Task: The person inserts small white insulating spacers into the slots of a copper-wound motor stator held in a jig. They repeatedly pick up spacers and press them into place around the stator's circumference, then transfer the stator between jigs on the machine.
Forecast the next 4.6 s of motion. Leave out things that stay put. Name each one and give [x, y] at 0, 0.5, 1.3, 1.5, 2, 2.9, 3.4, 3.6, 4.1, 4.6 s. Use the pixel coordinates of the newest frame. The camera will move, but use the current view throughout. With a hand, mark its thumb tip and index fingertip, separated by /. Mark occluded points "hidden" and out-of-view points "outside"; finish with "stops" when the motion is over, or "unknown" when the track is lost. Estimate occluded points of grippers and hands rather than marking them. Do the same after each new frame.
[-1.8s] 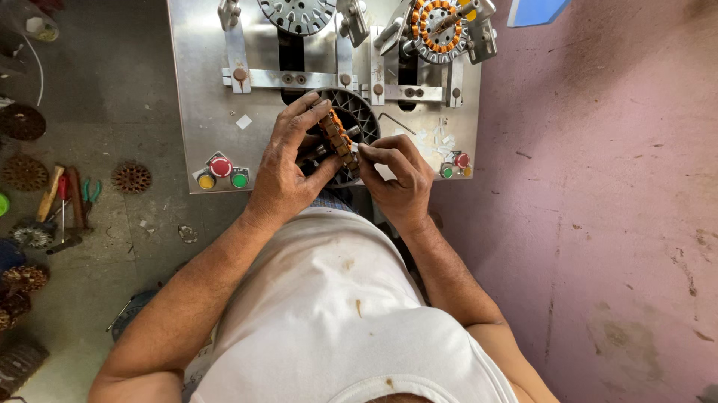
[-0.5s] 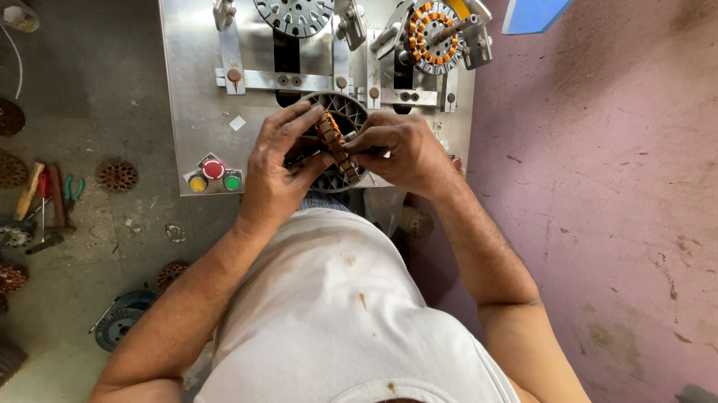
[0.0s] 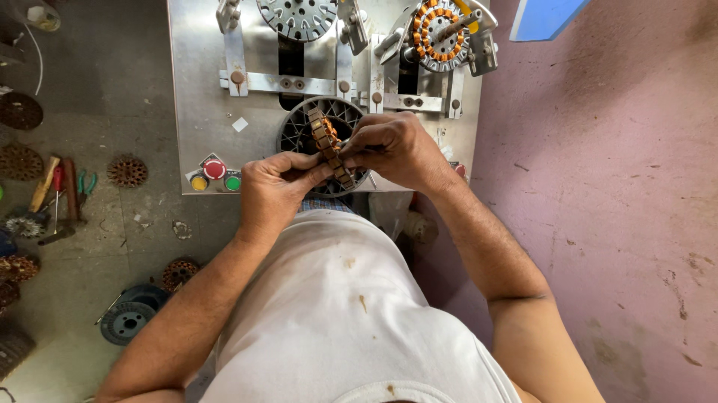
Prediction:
copper-wound motor stator: [330, 147] [328, 160] [333, 157] [324, 160] [324, 153] [340, 151] stops
left hand: [328, 167]/[322, 157] [323, 173]/[318, 165] [361, 204]/[329, 105] [349, 202]/[313, 98] [353, 190]/[314, 96] [365, 208]/[331, 111] [353, 221]/[315, 131] [350, 226]/[309, 138] [339, 230]/[303, 153] [342, 227]/[315, 154]
right hand: [346, 161]/[349, 152] [348, 164]/[334, 126] [435, 174]/[444, 161] [433, 175]/[441, 162] [434, 171]/[438, 162] [433, 172]/[439, 165] [437, 166]/[439, 158] [440, 162]/[442, 155] [443, 157]/[447, 151] [450, 153]/[455, 149]

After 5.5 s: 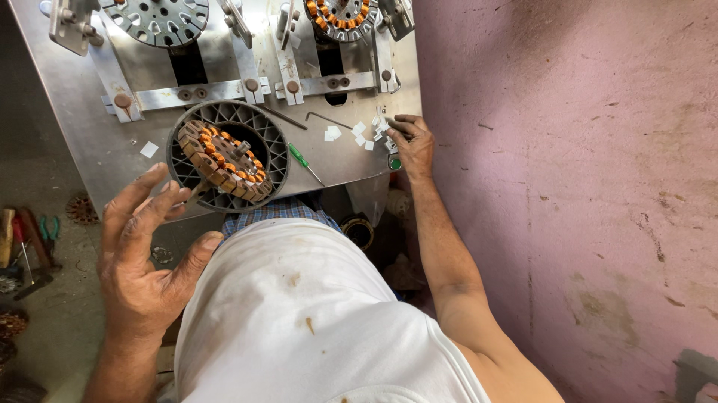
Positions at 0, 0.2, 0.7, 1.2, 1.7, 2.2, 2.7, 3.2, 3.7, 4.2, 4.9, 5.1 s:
small white insulating spacer: hidden hidden [259, 229] [246, 218] [221, 171] [222, 179] [227, 175] stops
left hand: [220, 238]/[176, 186] [218, 233]/[193, 205] [258, 240]/[244, 229] [245, 232]/[234, 222] [257, 209]/[174, 139] [215, 190]/[187, 144] [211, 191]/[191, 152] [211, 191]/[190, 151] [224, 199]/[192, 144] [225, 194]/[195, 141] [213, 182]/[170, 153] [214, 189]/[203, 176]
right hand: [388, 132]/[390, 121] [389, 131]/[392, 122] [270, 229]/[274, 220] [257, 218]/[256, 209] [236, 175]/[217, 162] [236, 180]/[224, 170] [241, 176]/[228, 166] [238, 179]/[229, 170] [234, 177]/[224, 165] [236, 177]/[228, 164] [235, 170]/[227, 158] [230, 171]/[227, 163]

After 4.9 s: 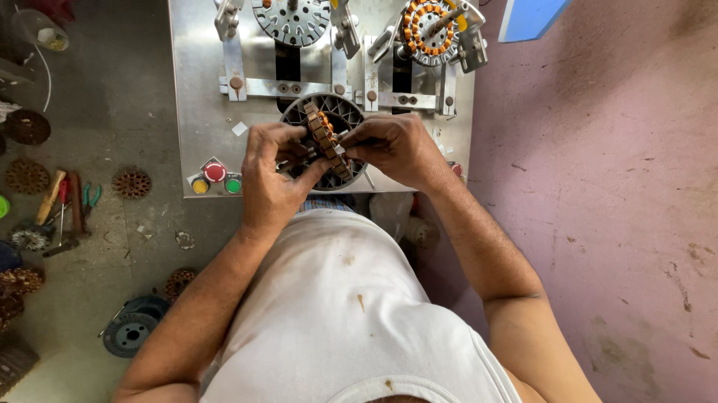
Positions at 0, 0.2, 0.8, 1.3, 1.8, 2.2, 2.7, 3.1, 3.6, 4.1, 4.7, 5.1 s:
copper-wound motor stator: [328, 140] [327, 144] [330, 146] [338, 138] [337, 148] [339, 147] [327, 151] [325, 153] [325, 155] [341, 144] stops
left hand: [327, 159]/[302, 127] [325, 165]/[317, 153] [327, 159]/[320, 159] [316, 156]/[317, 147] [361, 201]/[315, 98] [356, 199]/[316, 113] [324, 183]/[312, 121] [325, 176]/[316, 128] [325, 176]/[316, 122] [348, 207]/[345, 196] [354, 209]/[350, 203] [350, 215]/[343, 206]
right hand: [348, 152]/[344, 141] [343, 153]/[342, 145] [347, 158]/[338, 120] [403, 139]/[407, 128] [440, 165]/[443, 157] [435, 159]/[439, 153] [424, 151]/[429, 146] [431, 146]/[431, 137] [394, 165]/[395, 154] [359, 207]/[363, 191] [363, 212]/[364, 199] [357, 217]/[360, 199]

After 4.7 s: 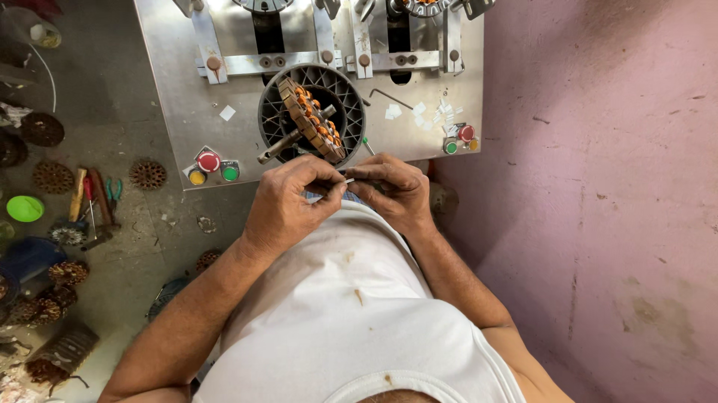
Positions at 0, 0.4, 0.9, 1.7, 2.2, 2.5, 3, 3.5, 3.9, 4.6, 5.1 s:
small white insulating spacer: [348, 180] [340, 185] [328, 137] [333, 134] [326, 133] [323, 134] [321, 131] [321, 131] [320, 135] [317, 140] hidden
left hand: [341, 187]/[337, 182] [337, 195]/[327, 186] [320, 162]/[303, 99] [320, 154]/[308, 111] [311, 151]/[306, 109] [309, 148]/[304, 108] [308, 146]/[302, 107] [307, 146]/[300, 105] [306, 142]/[297, 103] [300, 157]/[294, 145] [296, 158]/[289, 146]
right hand: [355, 189]/[353, 175] [346, 195]/[347, 176] [335, 144]/[335, 132] [338, 141]/[343, 134] [336, 142]/[332, 135] [333, 146]/[327, 133] [332, 140]/[330, 131] [328, 142]/[328, 131] [333, 143]/[328, 135] [329, 147]/[322, 135] [328, 146]/[320, 134]

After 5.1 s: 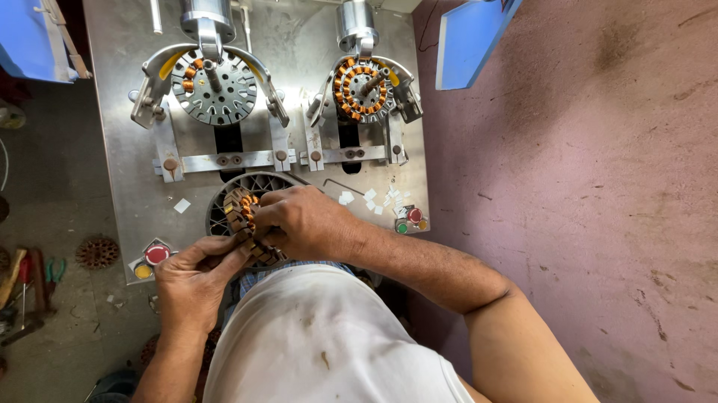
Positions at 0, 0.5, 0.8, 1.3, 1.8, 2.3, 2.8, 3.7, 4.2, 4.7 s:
copper-wound motor stator: [251, 227] [248, 237] [237, 237] [232, 248] [236, 238] [261, 216] [264, 230] [255, 237] [261, 235] [255, 238]
left hand: [241, 250]/[234, 239] [226, 252]/[224, 243] [203, 273]/[201, 250] [179, 268]/[173, 246] [260, 284]/[212, 197] [288, 263]/[229, 165] [288, 275]/[229, 195] [278, 288]/[225, 200] [276, 298]/[234, 211] [261, 297]/[208, 224]
right hand: [268, 243]/[261, 232] [262, 247]/[245, 210] [303, 236]/[300, 223] [368, 214]/[370, 209] [375, 207]/[377, 204] [377, 209]/[380, 203] [363, 237]/[368, 230] [385, 222]/[389, 214] [399, 206]/[401, 200] [389, 201]/[396, 197]

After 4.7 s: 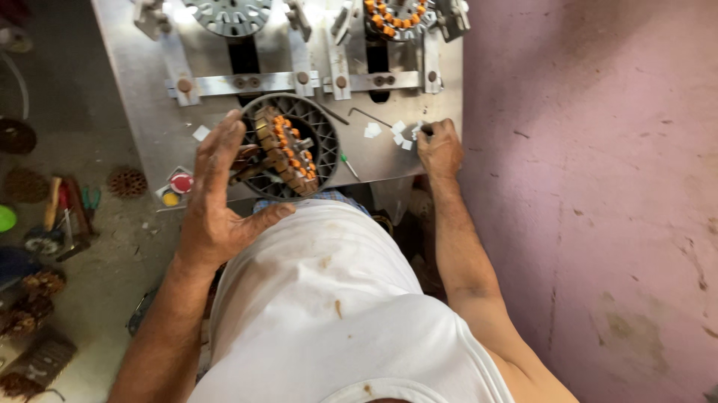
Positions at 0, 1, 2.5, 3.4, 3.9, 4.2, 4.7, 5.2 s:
copper-wound motor stator: [287, 150] [266, 147] [271, 155] [266, 150] [277, 151] [274, 150] [294, 147] [268, 152]
small white insulating spacer: hidden [297, 219] [291, 166] [285, 159] [286, 154] hidden hidden hidden
left hand: [295, 213]/[238, 128] [290, 226]/[283, 218] [275, 178]/[261, 128] [259, 166]/[235, 133] [272, 173]/[269, 160] [267, 167]/[263, 162] [244, 163]/[242, 161] [278, 223]/[242, 111]
right hand: [417, 133]/[425, 128] [306, 222]/[303, 210] [302, 171]/[300, 165] [295, 161]/[292, 146] [293, 166]/[298, 159] [286, 167]/[296, 143] [394, 152]/[398, 142] [422, 134]/[423, 125]

